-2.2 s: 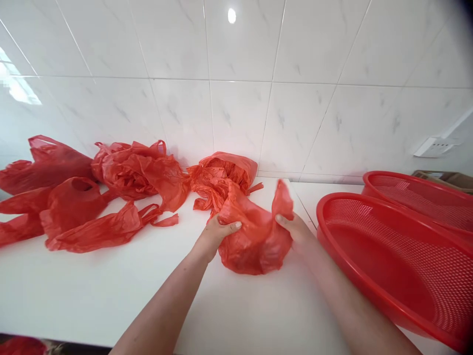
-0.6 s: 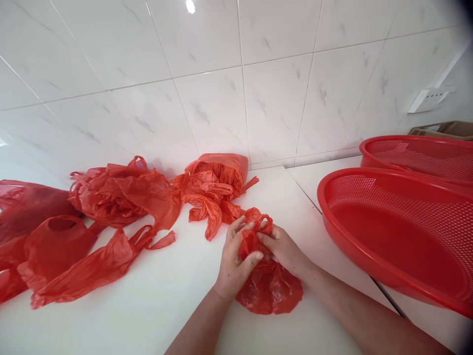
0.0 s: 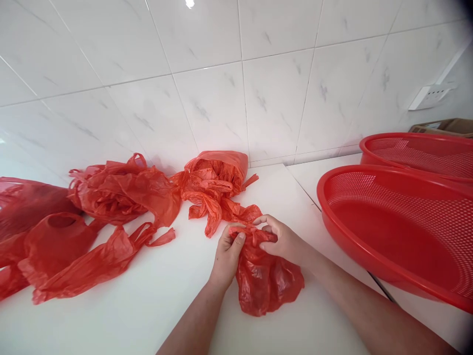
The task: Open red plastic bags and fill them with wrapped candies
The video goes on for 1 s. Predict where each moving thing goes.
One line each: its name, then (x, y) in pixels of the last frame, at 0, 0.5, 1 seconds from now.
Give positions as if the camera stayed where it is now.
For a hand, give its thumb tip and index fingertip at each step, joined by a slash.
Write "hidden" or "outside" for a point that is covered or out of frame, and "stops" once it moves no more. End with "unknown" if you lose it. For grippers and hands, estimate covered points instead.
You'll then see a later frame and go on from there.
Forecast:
filled red plastic bag: (266, 273) (273, 270) (271, 252)
left hand: (245, 234)/(247, 232) (254, 249)/(266, 245) (250, 261)/(246, 276)
right hand: (262, 244)/(254, 229) (271, 229)/(261, 222) (285, 215)/(281, 208)

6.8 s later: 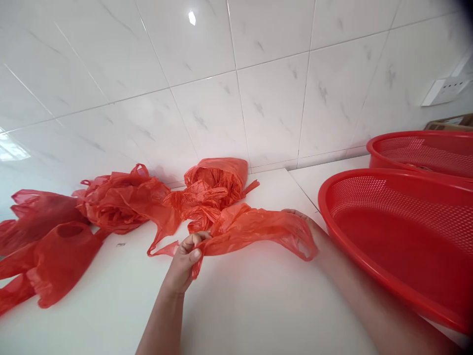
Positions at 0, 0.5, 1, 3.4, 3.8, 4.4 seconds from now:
red plastic bag with handles: (253, 230) (249, 244) (255, 238) (253, 258) (263, 261) (259, 259)
left hand: (203, 247)/(197, 250) (209, 279)/(209, 264) (210, 243)/(210, 245) (242, 274)/(251, 253) (237, 285)/(253, 272) (232, 243)/(233, 238)

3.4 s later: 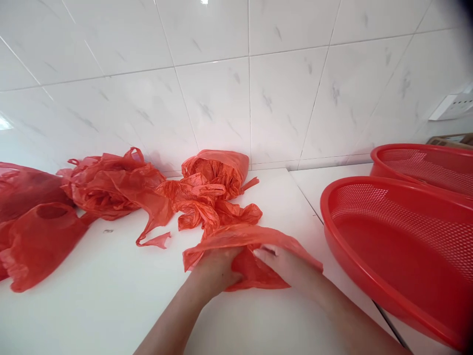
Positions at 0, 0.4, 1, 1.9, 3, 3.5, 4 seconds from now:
red plastic bag with handles: (248, 256) (259, 260) (255, 259) (257, 249) stops
bunch of crumpled red plastic bags: (207, 205) (207, 205) (207, 205) (207, 205) (159, 206) (175, 213) (175, 213)
left hand: (236, 272)/(246, 251) (230, 284)/(248, 271) (228, 240)/(230, 234) (213, 222)/(214, 218) (201, 213)/(196, 205) (222, 263)/(226, 229) (233, 254)/(224, 226)
right hand: (259, 249)/(261, 261) (277, 225)/(273, 223) (280, 233)/(272, 241) (268, 262)/(261, 260) (265, 253)/(267, 261) (265, 258)/(254, 247) (263, 253)/(256, 251)

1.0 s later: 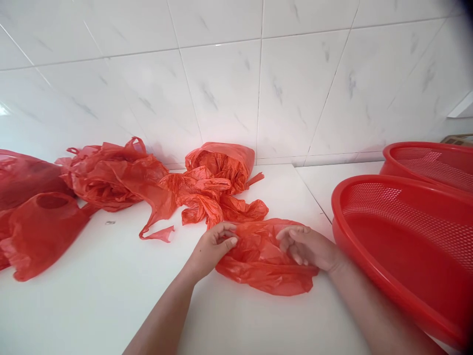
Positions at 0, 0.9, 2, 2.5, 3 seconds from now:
red plastic bag with handles: (262, 256) (264, 247) stops
bunch of crumpled red plastic bags: (207, 197) (207, 197) (163, 199) (181, 208) (181, 208)
left hand: (235, 237)/(236, 231) (220, 218)/(220, 213) (205, 207)/(200, 199) (231, 261)/(233, 225) (240, 252)/(232, 223)
right hand: (290, 231)/(279, 239) (275, 260)/(268, 257) (272, 251)/(274, 259) (271, 256)/(260, 244) (270, 250)/(263, 248)

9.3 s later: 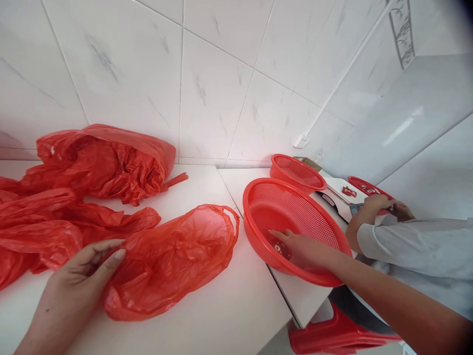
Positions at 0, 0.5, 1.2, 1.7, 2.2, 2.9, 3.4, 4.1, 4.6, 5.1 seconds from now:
handful of red wrapped candies: (282, 248) (284, 238) (288, 224) (208, 229) (189, 253) stops
red and gold wrapped candy: hidden hidden hidden hidden hidden hidden hidden (267, 228) (176, 240) (192, 231)
left hand: (125, 253)/(120, 243) (127, 253)/(123, 244) (123, 253)/(129, 246) (123, 254)/(128, 247) (125, 255)/(130, 247) (129, 251)/(125, 245) (129, 253)/(127, 245) (103, 251)/(107, 242) (81, 251)/(82, 239) (148, 287)/(151, 271)
right hand: (290, 257)/(274, 232) (278, 246)/(285, 249) (277, 224)/(286, 223) (210, 228)/(201, 238) (216, 272)/(195, 261) (286, 263)/(287, 265) unknown

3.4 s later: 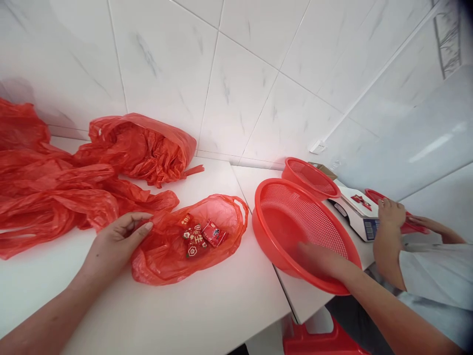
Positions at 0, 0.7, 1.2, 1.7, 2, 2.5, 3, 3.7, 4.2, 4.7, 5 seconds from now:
red plastic bag with handles: (191, 239) (191, 236) (183, 236) (190, 233) (191, 231) (193, 231) (188, 232) (181, 228) stops
handful of red wrapped candies: (201, 235) (201, 235) (201, 235) (201, 235) (187, 230) (184, 230) (187, 234) (185, 230) (189, 233) (190, 228) (187, 229)
red and gold wrapped candy: hidden (279, 220) (194, 219) (206, 215) (207, 213) (210, 210) (209, 210) (207, 210) (209, 207) (209, 212) (204, 217)
left hand: (154, 224)/(151, 219) (137, 218)/(138, 212) (121, 214)/(121, 206) (169, 254)/(171, 243) (166, 230)/(175, 225) (170, 222)/(168, 224) (167, 235)/(173, 230) (172, 239)/(180, 224) (168, 234)/(177, 229) (167, 228)/(172, 222) (176, 245)/(174, 243)

